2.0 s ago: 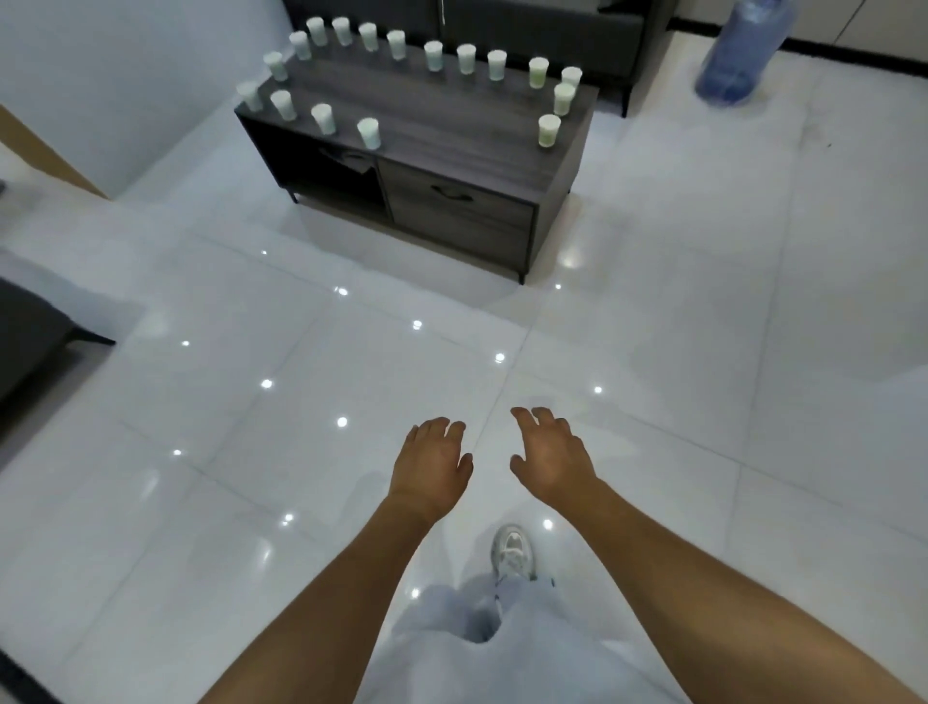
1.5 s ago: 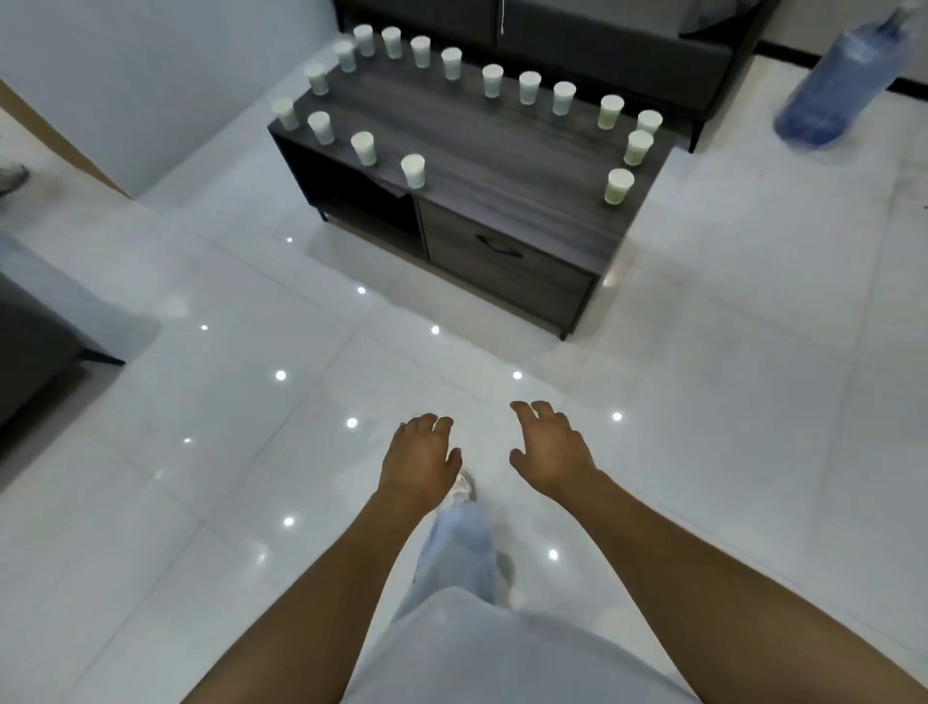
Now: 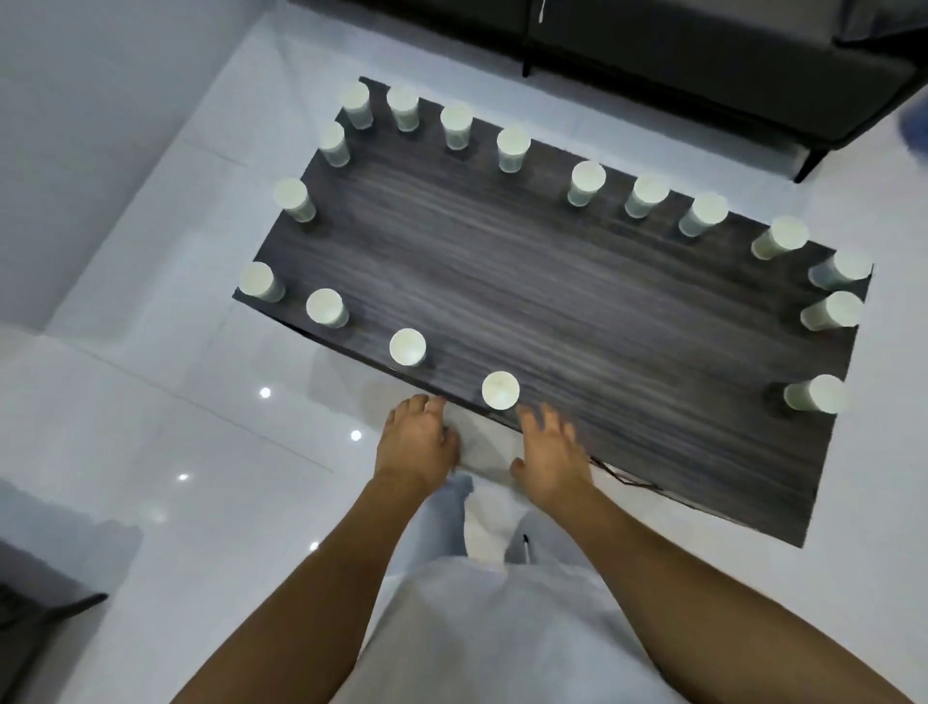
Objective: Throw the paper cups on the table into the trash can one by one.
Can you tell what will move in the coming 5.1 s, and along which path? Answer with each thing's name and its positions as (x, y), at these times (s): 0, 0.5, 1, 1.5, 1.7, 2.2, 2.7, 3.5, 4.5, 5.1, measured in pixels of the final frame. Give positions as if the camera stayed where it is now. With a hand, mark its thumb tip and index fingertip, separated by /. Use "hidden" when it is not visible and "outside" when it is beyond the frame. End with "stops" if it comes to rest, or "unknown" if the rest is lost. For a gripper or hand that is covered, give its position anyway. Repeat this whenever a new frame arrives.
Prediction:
white paper cup: (500, 390) (500, 390) (501, 393) (558, 420) (566, 486) outside outside outside outside hidden
white paper cup: (407, 347) (407, 347) (439, 357) (502, 370) (514, 409) (650, 662) outside outside outside hidden
left hand: (451, 421)/(439, 392) (425, 359)/(424, 322) (439, 369)/(452, 342) (493, 378)/(520, 356) (501, 412)/(538, 395) (632, 663)/(691, 670) outside outside outside outside
right hand: (517, 456)/(524, 402) (480, 396)/(496, 350) (493, 399)/(501, 368) (542, 422)/(571, 393) (549, 483)/(592, 460) outside outside outside outside unknown

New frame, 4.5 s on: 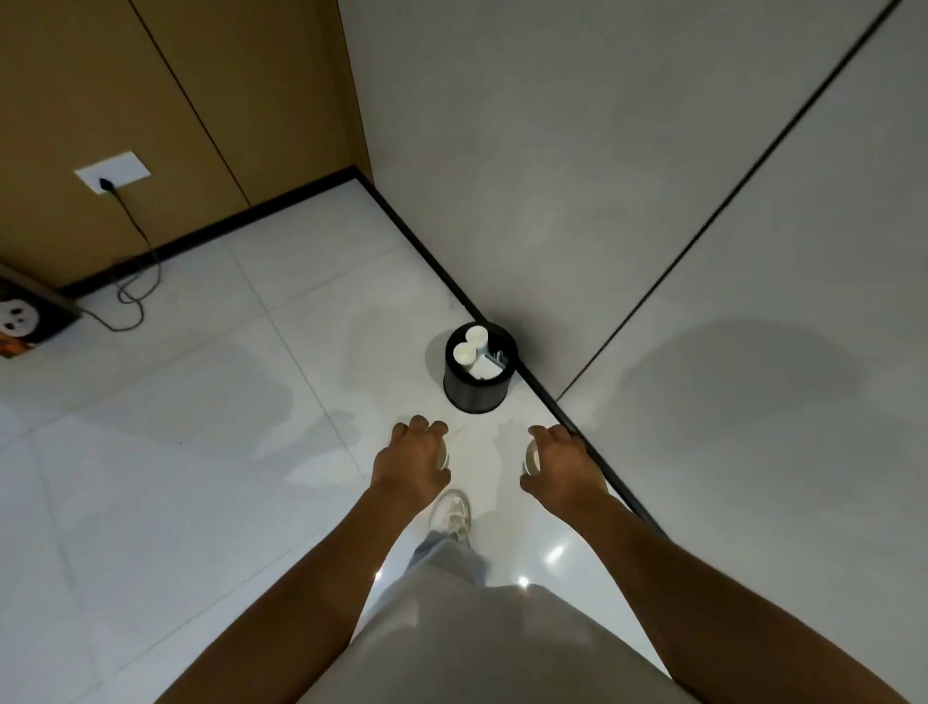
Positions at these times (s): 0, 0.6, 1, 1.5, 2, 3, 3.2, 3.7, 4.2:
white paper cup: (534, 459) (514, 292) (493, 272) (478, 313) (477, 338) (479, 321) (479, 321) hidden hidden
white paper cup: (439, 453) (451, 310) (463, 297) (464, 330) (469, 346) (468, 349) (468, 349) (468, 349) hidden
left hand: (445, 465)/(443, 423) (459, 315)/(442, 295) (473, 301)/(452, 288) (472, 334)/(457, 321) (479, 356)/(459, 340) (454, 342)/(429, 343) (447, 406)/(416, 411) outside outside
right hand: (525, 474)/(533, 426) (509, 303)/(505, 278) (492, 279)/(485, 261) (474, 321)/(472, 303) (482, 348)/(466, 324) (460, 330)/(429, 320) (453, 387)/(415, 383) outside outside

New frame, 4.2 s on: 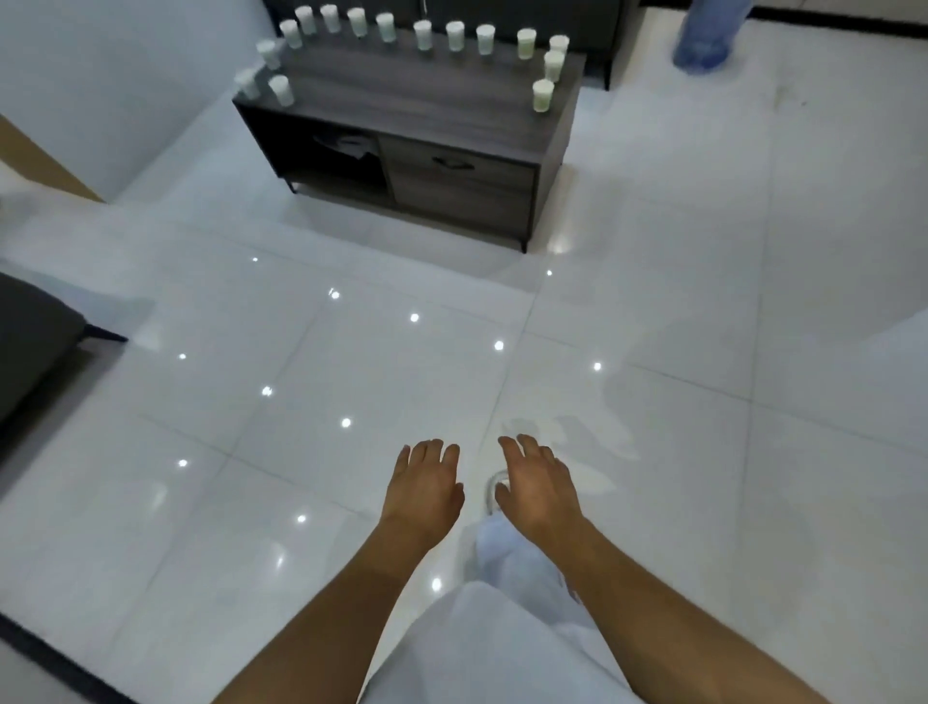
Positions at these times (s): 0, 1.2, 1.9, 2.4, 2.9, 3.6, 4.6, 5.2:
left hand: (460, 474)/(454, 438) (299, 121)/(292, 114) (231, 43)/(225, 42) (184, 11)/(184, 11) (209, 17)/(211, 19) (249, 88)/(260, 76) (244, 93)/(253, 82) (250, 81)/(257, 73)
right hand: (500, 476)/(501, 434) (334, 125)/(334, 110) (270, 36)/(268, 29) (223, 19)/(229, 13) (243, 30)/(253, 26) (272, 90)/(279, 82) (267, 88)/(276, 80) (268, 86)/(273, 76)

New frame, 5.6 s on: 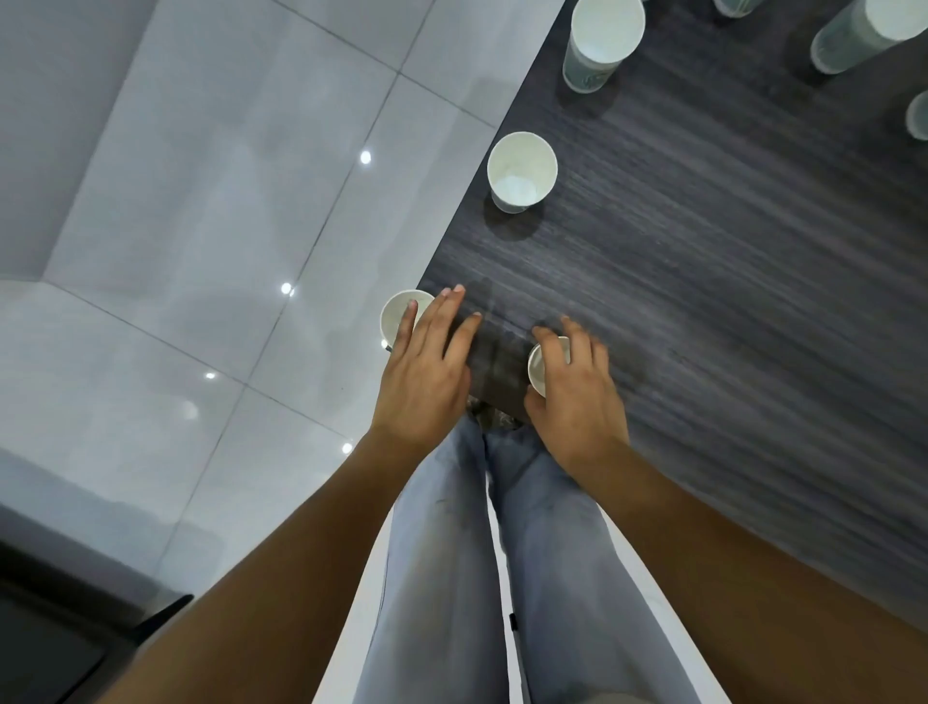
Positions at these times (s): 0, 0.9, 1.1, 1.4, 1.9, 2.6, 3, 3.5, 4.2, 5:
white paper cup: (547, 367) (577, 401) (664, 483) outside outside outside outside outside outside outside
white paper cup: (409, 321) (474, 356) (535, 379) (675, 566) outside outside outside outside outside outside
left hand: (451, 360)/(463, 317) (475, 388)/(509, 337) (537, 428)/(578, 364) (673, 643)/(755, 587) outside outside outside outside outside outside
right hand: (530, 390)/(539, 326) (558, 428)/(572, 350) (635, 510)/(678, 420) outside outside outside outside outside outside outside

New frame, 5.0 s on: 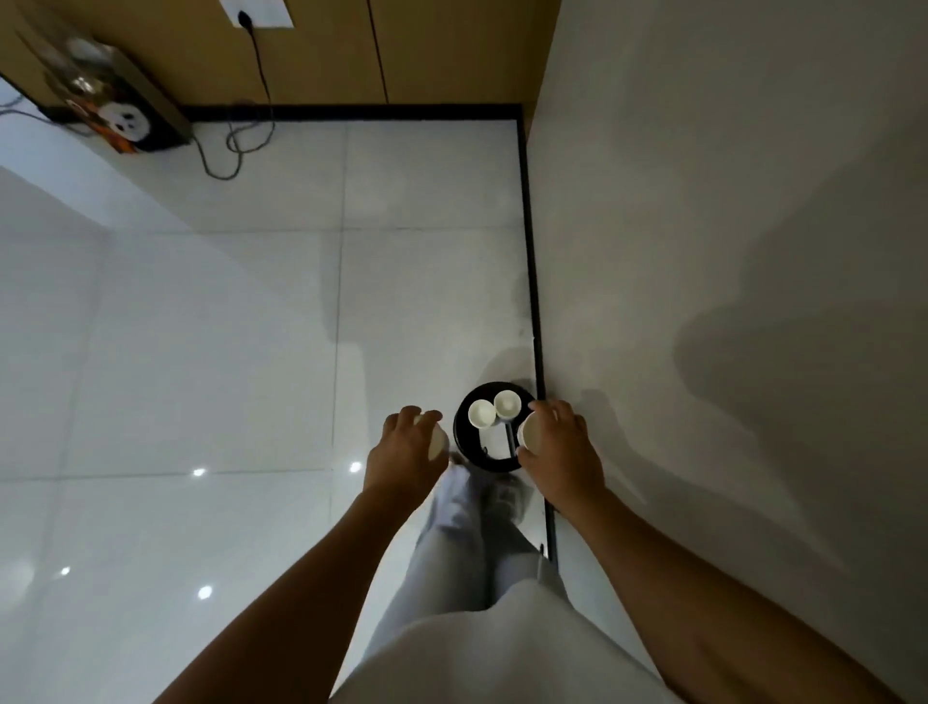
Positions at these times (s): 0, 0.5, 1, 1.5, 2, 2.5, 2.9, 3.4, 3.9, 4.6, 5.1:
white paper cup: (531, 434) (518, 396) (504, 406) stops
white paper cup: (436, 440) (482, 400) (488, 414) stops
left hand: (446, 449)/(436, 409) (491, 408)/(479, 377) (492, 428)/(487, 398) (478, 418)/(472, 391) (402, 453)/(377, 424) outside outside outside outside outside outside
right hand: (521, 445)/(531, 399) (511, 402)/(522, 376) (500, 415)/(501, 387) (504, 422)/(504, 392) (436, 429)/(420, 394) outside outside outside outside outside outside

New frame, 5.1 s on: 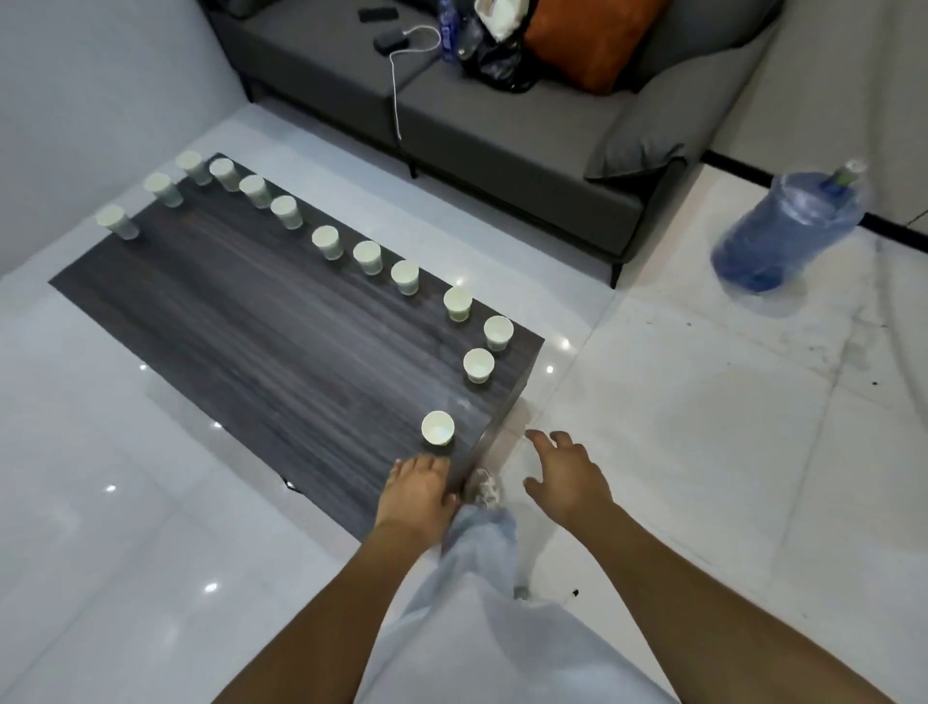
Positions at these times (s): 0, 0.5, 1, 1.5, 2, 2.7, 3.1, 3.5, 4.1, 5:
white paper cup: (438, 428) (438, 428) (438, 428) (425, 421) (443, 516) outside outside outside hidden hidden
white paper cup: (478, 366) (478, 366) (478, 366) (462, 382) (469, 457) outside outside outside hidden hidden
left hand: (452, 488)/(446, 458) (440, 408)/(433, 390) (453, 439)/(446, 408) (433, 427)/(418, 396) (462, 521)/(420, 499) outside outside outside unknown
right hand: (526, 473)/(529, 427) (479, 369)/(477, 341) (468, 386)/(457, 356) (466, 393)/(451, 372) (481, 464)/(442, 449) outside outside outside unknown

